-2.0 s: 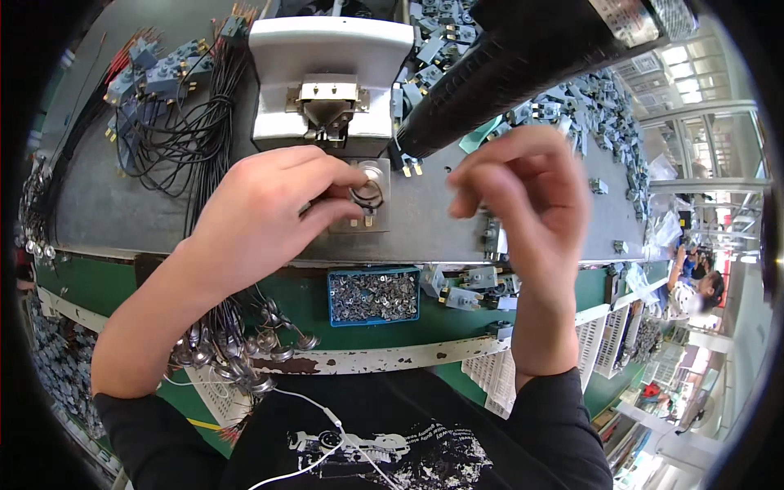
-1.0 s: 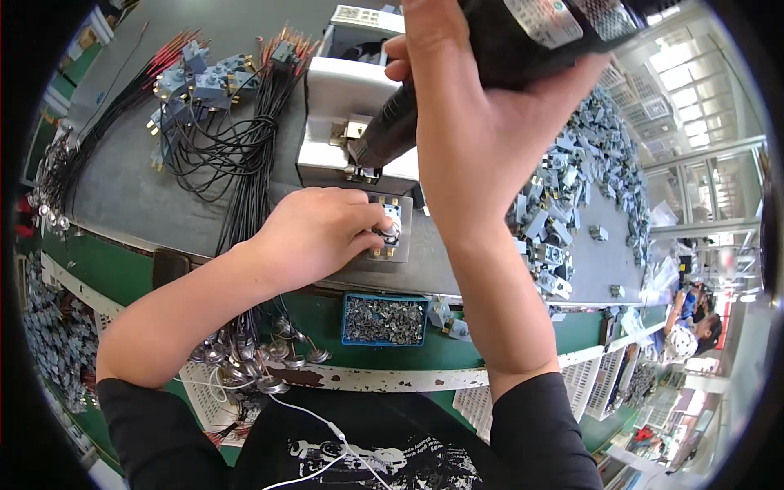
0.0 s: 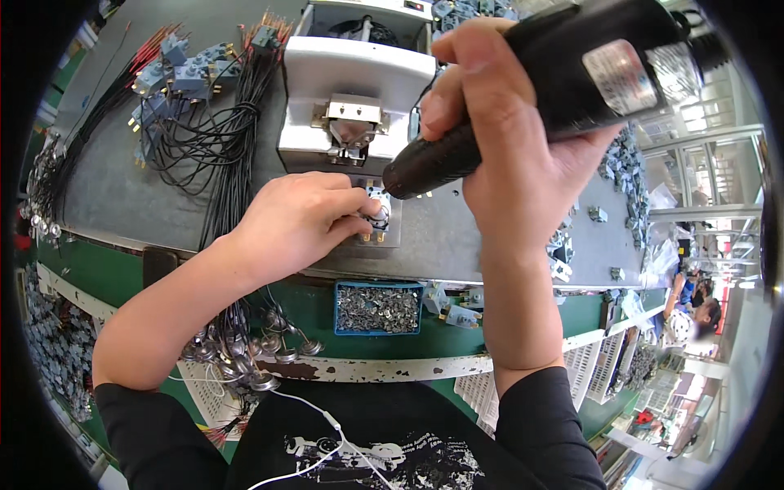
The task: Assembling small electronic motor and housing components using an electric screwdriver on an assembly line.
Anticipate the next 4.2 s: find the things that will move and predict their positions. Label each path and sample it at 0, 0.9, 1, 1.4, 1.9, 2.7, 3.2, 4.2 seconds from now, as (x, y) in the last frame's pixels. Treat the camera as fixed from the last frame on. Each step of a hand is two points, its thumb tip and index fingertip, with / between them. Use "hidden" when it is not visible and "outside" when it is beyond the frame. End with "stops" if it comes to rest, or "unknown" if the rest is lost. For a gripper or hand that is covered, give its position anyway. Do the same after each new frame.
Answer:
black electric screwdriver: (551, 86) (508, 74) (496, 68) (496, 76) (525, 115) (459, 11) (571, 136) (564, 181)
left hand: (364, 229)/(366, 214) (362, 229)/(363, 214) (361, 225)/(360, 210) (361, 231)/(359, 216) (358, 310)/(362, 307) (368, 329)/(374, 325) (366, 233)/(366, 224) (373, 236)/(372, 209)
right hand: (476, 62)/(459, 44) (386, 97)/(432, 33) (377, 98)/(429, 38) (370, 88)/(416, 37) (455, 101)/(507, 39) outside (579, 64)/(546, 53) (505, 130)/(505, 100)

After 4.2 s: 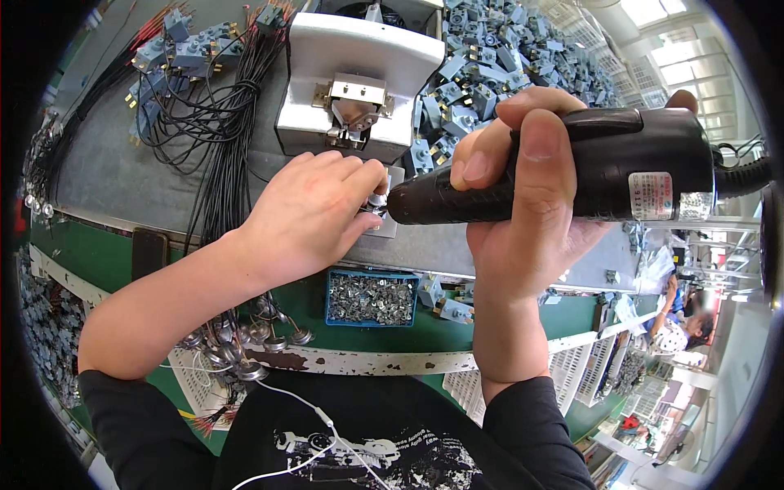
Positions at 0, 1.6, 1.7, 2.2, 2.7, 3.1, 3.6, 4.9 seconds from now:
black electric screwdriver: (576, 169) (589, 54) stops
blue-grey housing with brass terminals: hidden (498, 223) (498, 223) (361, 189) (378, 195) stops
silver disc with black lead: hidden hidden hidden (299, 336) (328, 352) (367, 310) (415, 258) (407, 262)
right hand: (524, 105)/(521, 80) (496, 223)/(499, 194) (500, 227)/(503, 204) (383, 231)/(369, 206) (383, 239)/(371, 212) (395, 286)/(386, 253) (393, 275)/(387, 223) (402, 279)/(391, 227)

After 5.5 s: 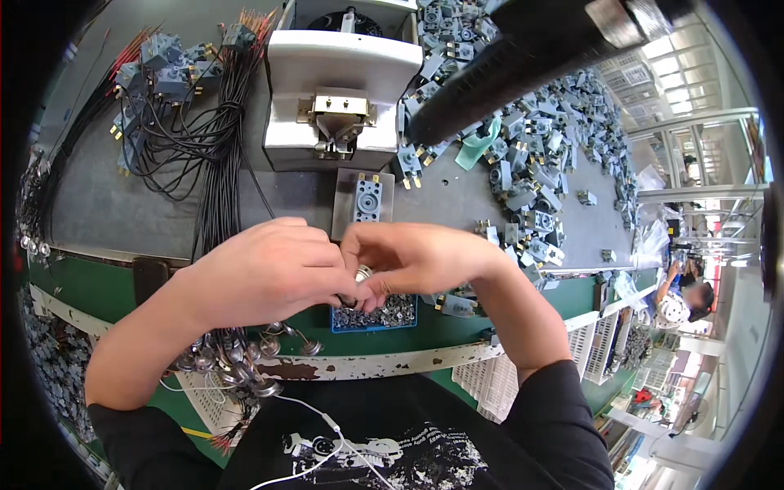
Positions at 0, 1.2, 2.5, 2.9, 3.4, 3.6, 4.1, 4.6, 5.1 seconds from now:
black electric screwdriver: (539, 47) (533, 42) (512, 66) (473, 58) (453, 61) (458, 70) (526, 116) (455, 27) (493, 13)
silver disc with black lead: (363, 276) (363, 206) (363, 208) (363, 207) (364, 210) (365, 212) (368, 204) stops
left hand: (326, 308)/(338, 298) (351, 230)/(354, 208) (352, 231)/(353, 209) (350, 229)/(352, 207) (351, 226)/(350, 206) (350, 229)/(349, 210) (342, 312)/(349, 306) (356, 323)/(362, 317) (365, 319)/(371, 313)
right hand: (363, 291)/(350, 277) outside (421, 74)/(452, 14) (377, 61)/(416, 15) (343, 82)/(383, 19) (333, 97)/(393, 10) (429, 52)/(472, 27) outside outside

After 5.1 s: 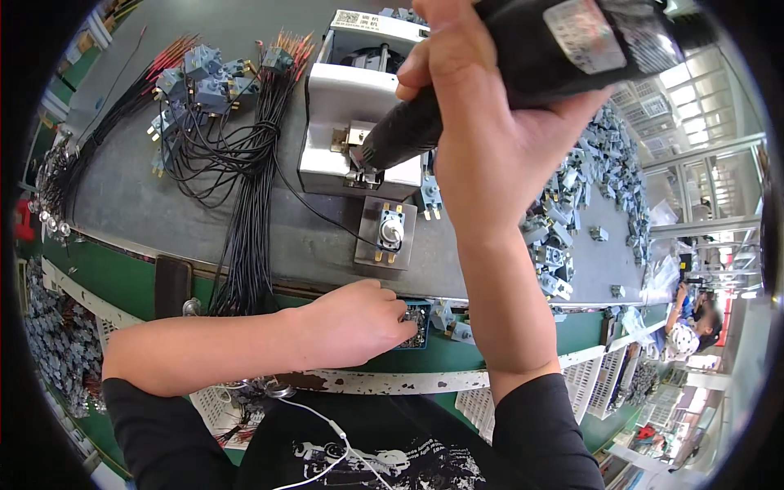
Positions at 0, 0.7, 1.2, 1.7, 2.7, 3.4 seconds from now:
black electric screwdriver: (514, 61) (572, 158) (579, 208) (539, 162) (615, 182) (558, 77)
silver disc with black lead: (391, 229) (391, 229) (391, 229) (387, 236) (379, 250) hidden
left hand: (378, 339)/(384, 334) (374, 253)/(373, 247) (382, 254)/(377, 238) (384, 249)/(388, 215) (369, 272)/(388, 242) (267, 258)/(280, 241)
right hand: (363, 26)/outside (538, 122)/(529, 85) (530, 186)/(545, 130) (447, 165)/(474, 116) (613, 157)/(620, 104) (505, 248)/(537, 201)

